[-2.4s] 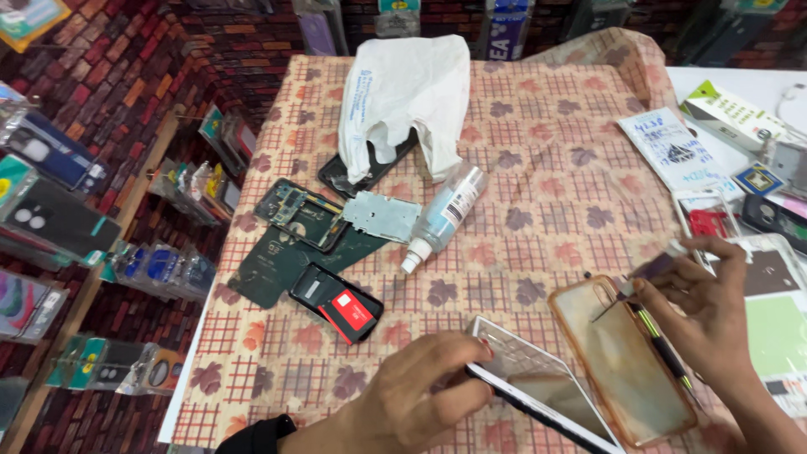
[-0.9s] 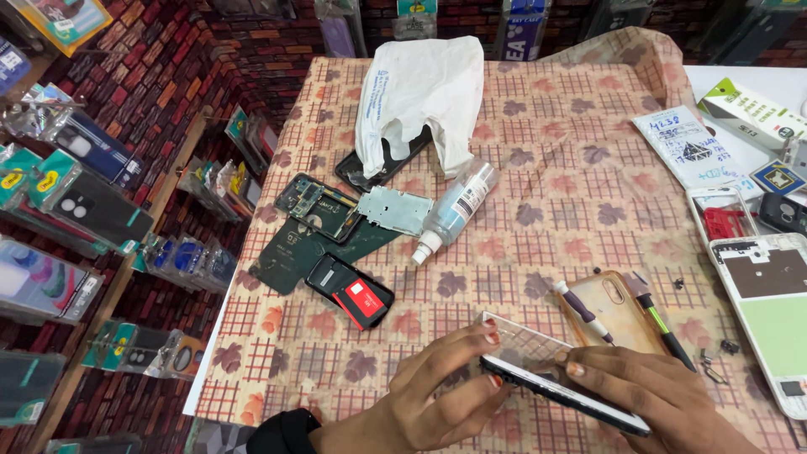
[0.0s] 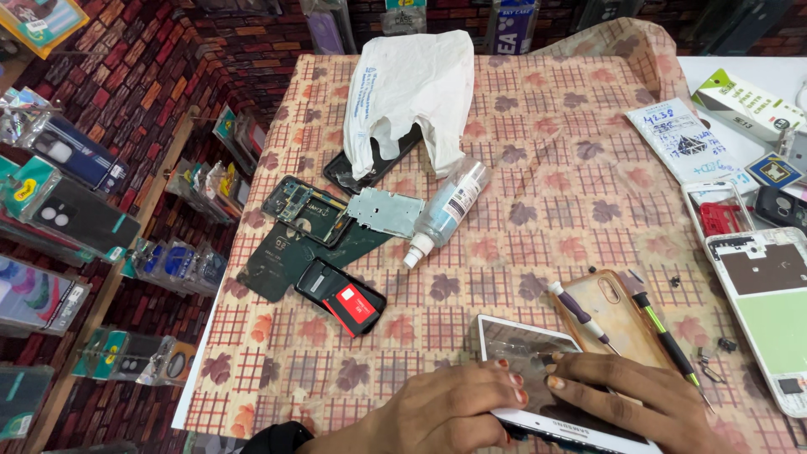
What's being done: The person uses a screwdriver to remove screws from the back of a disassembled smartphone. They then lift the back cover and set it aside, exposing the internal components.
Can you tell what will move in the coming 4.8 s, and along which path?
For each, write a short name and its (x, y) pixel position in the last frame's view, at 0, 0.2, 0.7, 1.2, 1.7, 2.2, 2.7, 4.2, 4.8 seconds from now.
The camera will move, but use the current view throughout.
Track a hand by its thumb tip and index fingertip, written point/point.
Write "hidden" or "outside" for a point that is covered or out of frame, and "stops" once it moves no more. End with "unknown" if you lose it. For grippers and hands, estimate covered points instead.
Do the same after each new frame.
opened Samsung tablet: (555, 388) (556, 388) (556, 390) (568, 383) (597, 365) (599, 357) (595, 353) (515, 384) (512, 388)
purple screwdriver with white cap: (581, 317) (581, 317) (581, 317) (581, 317) (581, 317) (581, 317) (581, 317) (581, 317) (617, 286)
left hand: (517, 441)/(495, 424) (504, 449)/(495, 435) (494, 448)/(489, 436) (522, 427)/(502, 415) (502, 357)/(511, 352) (509, 355)/(512, 347) (513, 351)/(507, 340) (476, 307)/(464, 277) (451, 335)/(461, 315)
right hand: (584, 430)/(559, 382) (585, 429)/(560, 383) (583, 427)/(560, 388) (634, 431)/(576, 363) (663, 373)/(583, 323) (683, 369)/(587, 317) (670, 371)/(619, 332) (621, 316)/(618, 292) (616, 312)/(613, 283)

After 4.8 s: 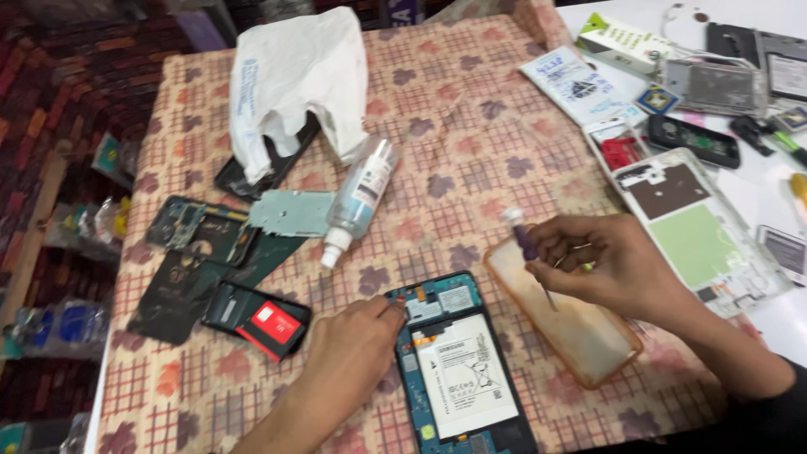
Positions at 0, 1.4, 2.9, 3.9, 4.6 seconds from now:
purple screwdriver with white cap: (527, 250) (582, 231) (438, 249) stops
left hand: (388, 332)/(396, 308) (400, 327)/(395, 320) (369, 361)/(390, 292) stops
right hand: (538, 274)/(531, 245) (585, 249)/(581, 232) (458, 259)/(451, 241) (459, 267)/(449, 248) (458, 266)/(448, 249)

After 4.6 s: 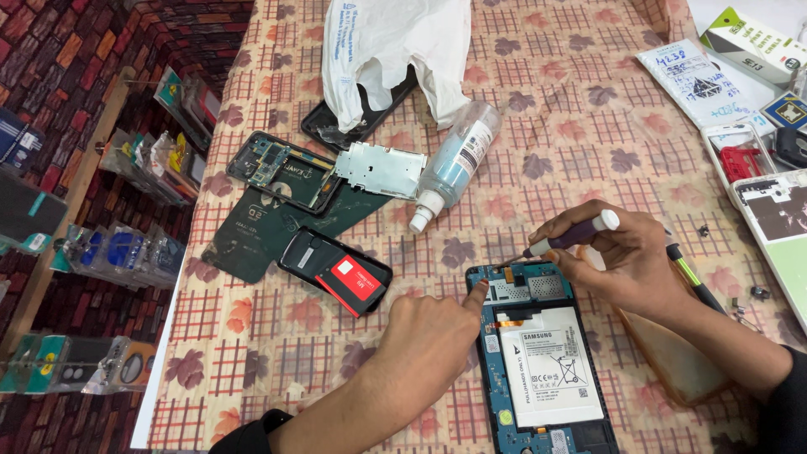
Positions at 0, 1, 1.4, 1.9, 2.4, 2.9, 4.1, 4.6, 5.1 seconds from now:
opened Samsung tablet: (540, 359) (541, 360) (541, 360) (539, 364) (539, 364) (543, 365) (544, 368) (549, 375) (549, 378)
purple screwdriver with white cap: (566, 237) (560, 241) (559, 238) (556, 235) (562, 236) (562, 240) (553, 248) (530, 252) (499, 257)
left hand: (448, 342)/(476, 278) (448, 339)/(473, 282) (461, 329)/(466, 300) (464, 318)/(479, 271) (466, 316)/(477, 272) (470, 314)/(479, 274) (481, 301)/(479, 291) (481, 303)/(473, 294) (489, 356)/(481, 316)
right hand: (561, 257)/(556, 237) (556, 260)/(549, 238) (553, 257)/(544, 234) (553, 255)/(545, 232) (559, 256)/(551, 235) (557, 258)/(552, 235) (544, 265)/(545, 231) (516, 266)/(559, 223) (496, 262)/(505, 230)

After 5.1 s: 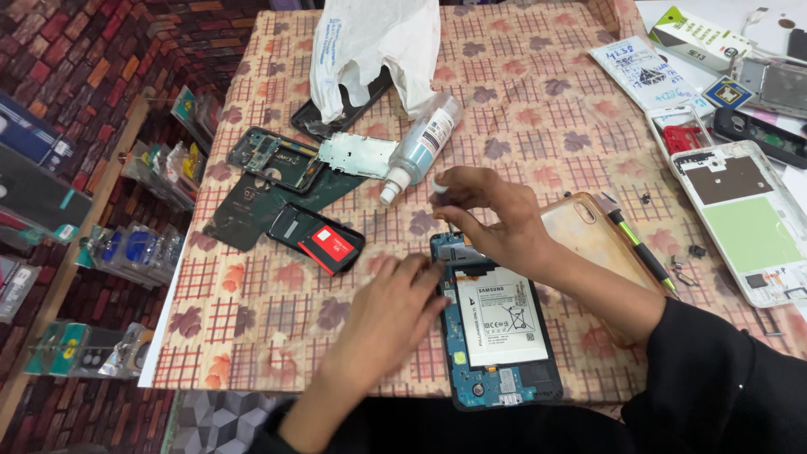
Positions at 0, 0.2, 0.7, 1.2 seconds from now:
left hand: (442, 300)/(437, 266) (459, 332)/(444, 275) (469, 339)/(460, 288) (476, 337)/(464, 283)
right hand: (444, 213)/(446, 180) (447, 209)/(452, 171) stops

